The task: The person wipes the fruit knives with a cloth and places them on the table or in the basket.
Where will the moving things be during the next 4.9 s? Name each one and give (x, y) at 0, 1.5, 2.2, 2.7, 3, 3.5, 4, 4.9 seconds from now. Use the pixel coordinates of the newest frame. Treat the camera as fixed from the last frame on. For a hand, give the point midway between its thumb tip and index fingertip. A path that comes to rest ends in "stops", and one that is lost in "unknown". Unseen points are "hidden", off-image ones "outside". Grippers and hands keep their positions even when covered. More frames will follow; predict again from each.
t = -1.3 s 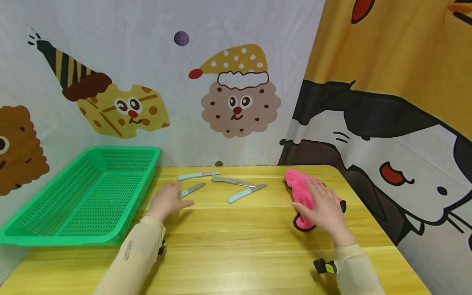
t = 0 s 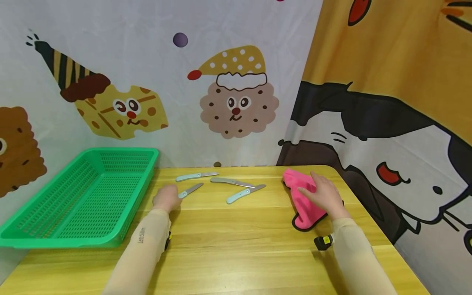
fruit knife with light blue handle: (184, 193) (202, 182) (213, 189) (214, 189) (214, 189) (216, 186) (219, 191) (226, 200)
pink cloth with black trim: (305, 200) (305, 201) (304, 200) (305, 196) (294, 185) (281, 197) (253, 219) (246, 227)
left hand: (178, 200) (204, 187) (215, 195) (216, 195) (216, 194) (217, 191) (221, 198) (227, 205)
right hand: (307, 181) (293, 177) (293, 180) (307, 171) (310, 159) (287, 168) (254, 192) (234, 194)

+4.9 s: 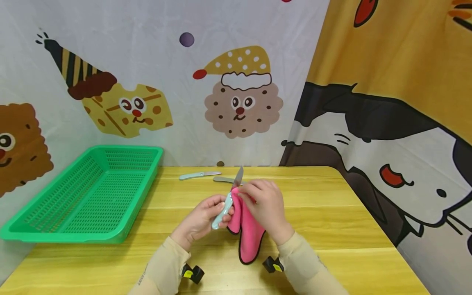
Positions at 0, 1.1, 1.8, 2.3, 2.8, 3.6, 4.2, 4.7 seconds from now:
pink cloth with black trim: (249, 225) (255, 207) (253, 216) (242, 224) (244, 223) (252, 209) (255, 203) (246, 220)
right hand: (238, 193) (256, 173) (254, 183) (237, 192) (236, 188) (252, 171) (260, 174) (244, 188)

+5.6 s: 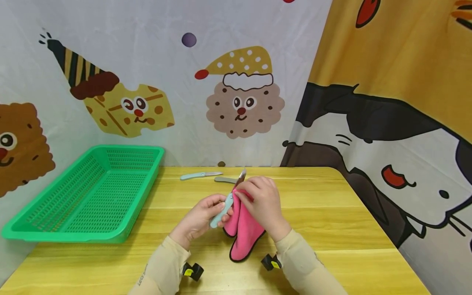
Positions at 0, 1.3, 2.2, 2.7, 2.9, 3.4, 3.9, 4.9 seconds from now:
fruit knife with light blue handle: (229, 200) (224, 190) (220, 184) (228, 190) (229, 191) (228, 191) (220, 186) (229, 192)
pink cloth with black trim: (244, 224) (257, 205) (239, 218) (237, 222) (240, 222) (252, 211) (257, 207) (240, 225)
left hand: (230, 204) (224, 196) (216, 190) (224, 194) (227, 194) (224, 194) (217, 191) (227, 198)
right hand: (237, 191) (264, 175) (242, 187) (237, 189) (241, 186) (260, 178) (263, 177) (239, 189)

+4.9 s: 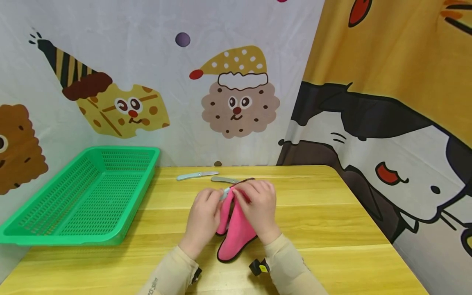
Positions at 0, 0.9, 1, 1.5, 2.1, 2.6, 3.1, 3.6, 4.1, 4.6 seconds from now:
fruit knife with light blue handle: (226, 192) (225, 192) (224, 191) (218, 186) (224, 192) (226, 194) (228, 194) (229, 195) (221, 188) (163, 146)
pink cloth with black trim: (237, 225) (249, 212) (250, 211) (242, 217) (235, 226) (239, 225) (246, 215) (250, 213) (277, 200) (292, 202)
left hand: (223, 197) (222, 197) (221, 196) (214, 192) (222, 196) (224, 198) (223, 199) (224, 200) (217, 193) (158, 152)
right hand: (235, 188) (257, 177) (258, 177) (246, 183) (233, 191) (239, 187) (252, 180) (258, 178) (285, 170) (307, 171)

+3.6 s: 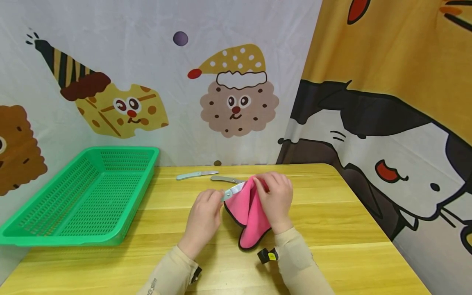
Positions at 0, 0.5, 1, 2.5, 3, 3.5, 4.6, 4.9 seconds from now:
fruit knife with light blue handle: (228, 194) (220, 188) (161, 146) hidden hidden (104, 195) stops
pink cloth with black trim: (250, 212) (276, 199) (291, 201) (290, 201) (290, 201) (291, 201) (295, 198) (295, 198)
left hand: (223, 200) (216, 193) (157, 152) unknown
right hand: (257, 177) (284, 169) (306, 170) (303, 170) (303, 170) (304, 171) (312, 166) (310, 167)

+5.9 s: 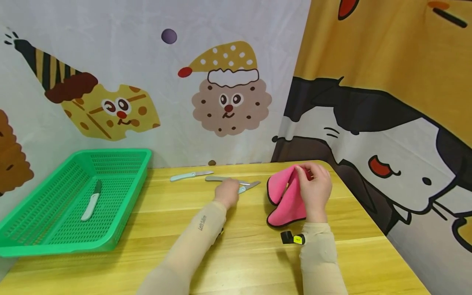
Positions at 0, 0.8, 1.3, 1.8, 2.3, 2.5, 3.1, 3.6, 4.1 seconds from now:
fruit knife with light blue handle: (243, 189) (243, 191) (237, 178) (229, 182) (231, 190) (232, 193) (225, 198) (224, 201) (229, 205)
pink cloth with black trim: (288, 197) (286, 197) (283, 198) (274, 199) (252, 209) (247, 212) (241, 222) (239, 219) (248, 212)
left hand: (238, 194) (238, 197) (239, 182) (232, 187) (233, 197) (233, 201) (228, 203) (225, 210) (230, 213)
right hand: (301, 166) (300, 167) (296, 166) (283, 166) (256, 174) (247, 178) (228, 191) (229, 190) (245, 180)

